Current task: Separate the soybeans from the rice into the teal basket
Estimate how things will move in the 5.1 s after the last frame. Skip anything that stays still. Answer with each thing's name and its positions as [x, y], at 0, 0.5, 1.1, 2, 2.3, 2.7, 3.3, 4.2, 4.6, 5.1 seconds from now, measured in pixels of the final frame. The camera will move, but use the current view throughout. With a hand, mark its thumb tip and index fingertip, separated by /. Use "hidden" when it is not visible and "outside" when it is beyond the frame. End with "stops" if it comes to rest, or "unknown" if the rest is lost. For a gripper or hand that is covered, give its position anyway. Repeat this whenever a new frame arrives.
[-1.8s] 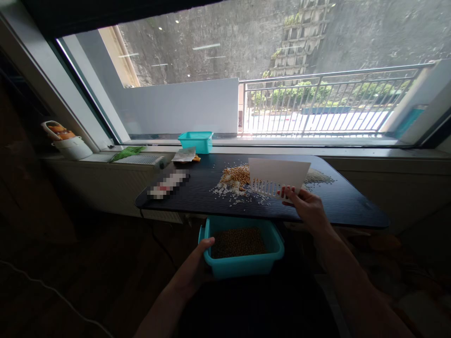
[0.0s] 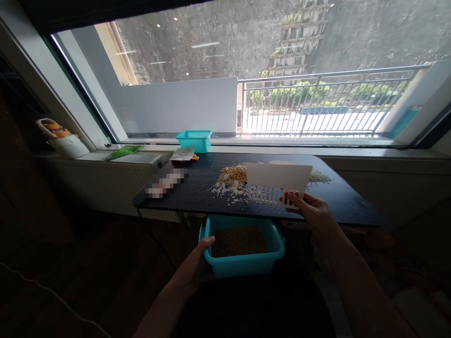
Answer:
white slotted plastic divider: [277, 185] [265, 189] [280, 190] [268, 186] [265, 187] [260, 191] [258, 192] [264, 187] [273, 190] [283, 192]
right hand: [287, 192]/[285, 195] [275, 197]/[274, 201] [285, 202]/[283, 203] [274, 196]/[272, 199] [273, 199]/[269, 202] [268, 203]/[265, 206] [263, 209]/[261, 213] [266, 203]/[263, 209] [276, 210]/[271, 212] [283, 208]/[280, 211]

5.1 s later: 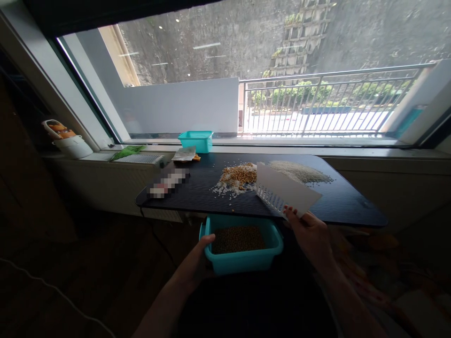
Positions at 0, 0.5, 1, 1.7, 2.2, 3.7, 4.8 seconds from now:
white slotted plastic divider: [284, 192] [273, 184] [274, 179] [264, 187] [271, 174] [269, 190] [259, 181]
right hand: [284, 208]/[281, 211] [276, 199]/[275, 201] [278, 190]/[278, 193] [272, 200]/[269, 205] [274, 184]/[273, 188] [279, 200]/[276, 202] [265, 190]/[265, 195]

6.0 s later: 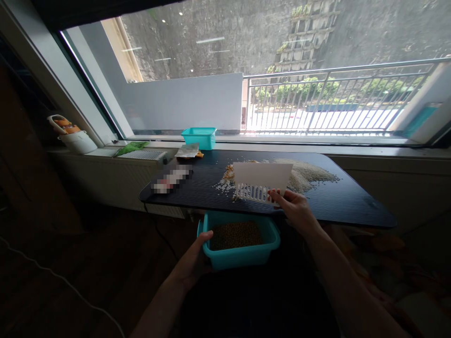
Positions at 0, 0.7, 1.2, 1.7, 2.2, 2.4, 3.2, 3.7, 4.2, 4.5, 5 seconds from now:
white slotted plastic divider: [261, 182] [258, 183] [244, 188] [263, 183] [268, 182] [267, 183] [276, 187] [276, 173] [243, 193] [259, 189] [274, 186]
right hand: [269, 189]/[269, 197] [267, 190]/[265, 197] [255, 197]/[258, 206] [271, 192]/[269, 198] [276, 190]/[274, 195] [275, 191]/[273, 196] [286, 196]/[283, 201] [279, 180]/[278, 186] [250, 208]/[248, 215] [264, 207]/[263, 216] [277, 202]/[277, 211]

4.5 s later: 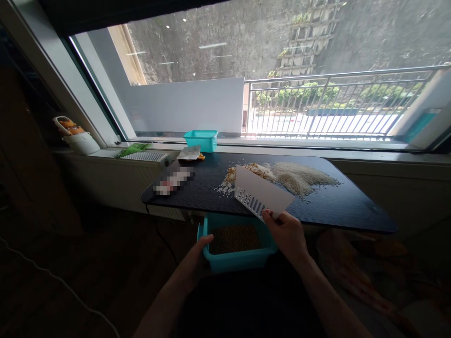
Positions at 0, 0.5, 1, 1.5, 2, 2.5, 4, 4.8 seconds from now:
white slotted plastic divider: [260, 192] [275, 189] [284, 183] [309, 179] [297, 176] [281, 188] [281, 181] [265, 175]
teal basket with soybeans: [239, 242] [241, 244] [241, 244] [242, 246] [256, 248] [253, 247] [246, 244] [247, 243]
left hand: [212, 234]/[218, 235] [213, 233]/[219, 235] [214, 233]/[218, 233] [216, 234]/[219, 235] [226, 233]/[231, 236] [224, 235]/[227, 237] [219, 236]/[227, 234] [219, 235]/[228, 235]
right hand: [265, 210]/[263, 219] [277, 205]/[278, 214] [284, 197]/[284, 206] [308, 190]/[307, 197] [300, 185]/[296, 195] [296, 191]/[295, 205] [294, 181]/[290, 191] [278, 175]/[274, 185]

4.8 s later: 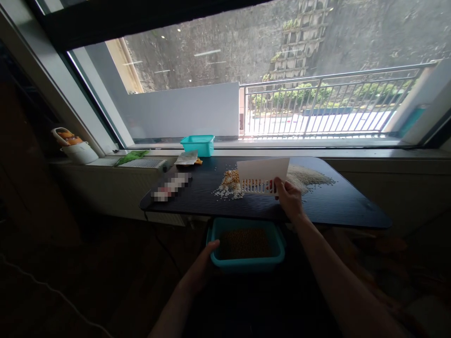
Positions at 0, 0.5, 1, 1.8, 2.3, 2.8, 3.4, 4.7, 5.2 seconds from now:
white slotted plastic divider: [261, 177] [268, 176] [263, 177] [261, 179] [261, 178] [258, 177] [256, 181] [249, 179] [247, 182]
teal basket with soybeans: [247, 245] [246, 245] [247, 245] [246, 245] [246, 245] [247, 245] [246, 244] [236, 242] [236, 242]
left hand: [218, 238]/[227, 239] [219, 239]/[226, 237] [219, 239]/[226, 237] [218, 239]/[226, 238] [218, 238]/[226, 236] [219, 238]/[227, 237] [219, 238]/[226, 237] [209, 235]/[217, 235] [209, 236]/[216, 234]
right hand: [274, 176]/[270, 186] [278, 175]/[274, 183] [276, 175]/[271, 185] [274, 176]/[270, 186] [273, 176]/[269, 186] [270, 176]/[267, 185] [270, 178]/[265, 188] [261, 178]/[257, 187] [260, 181]/[258, 192]

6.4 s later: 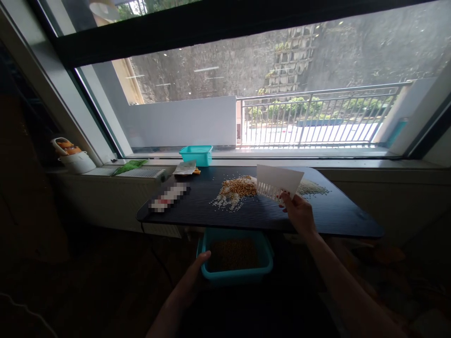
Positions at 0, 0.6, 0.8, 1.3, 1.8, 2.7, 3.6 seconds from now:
white slotted plastic divider: [278, 184] [255, 183] [241, 189] [248, 185] [241, 186] [247, 189] [238, 189]
left hand: [209, 249]/[216, 250] [209, 250]/[215, 248] [209, 249]/[215, 249] [209, 250]/[216, 248] [203, 246]/[211, 246] [200, 248]/[207, 247] [200, 248]/[207, 248]
right hand: [281, 191]/[278, 196] [259, 197]/[256, 201] [250, 203]/[248, 209] [255, 194]/[254, 200] [250, 191]/[251, 200] [254, 195]/[254, 202] [246, 195]/[247, 204]

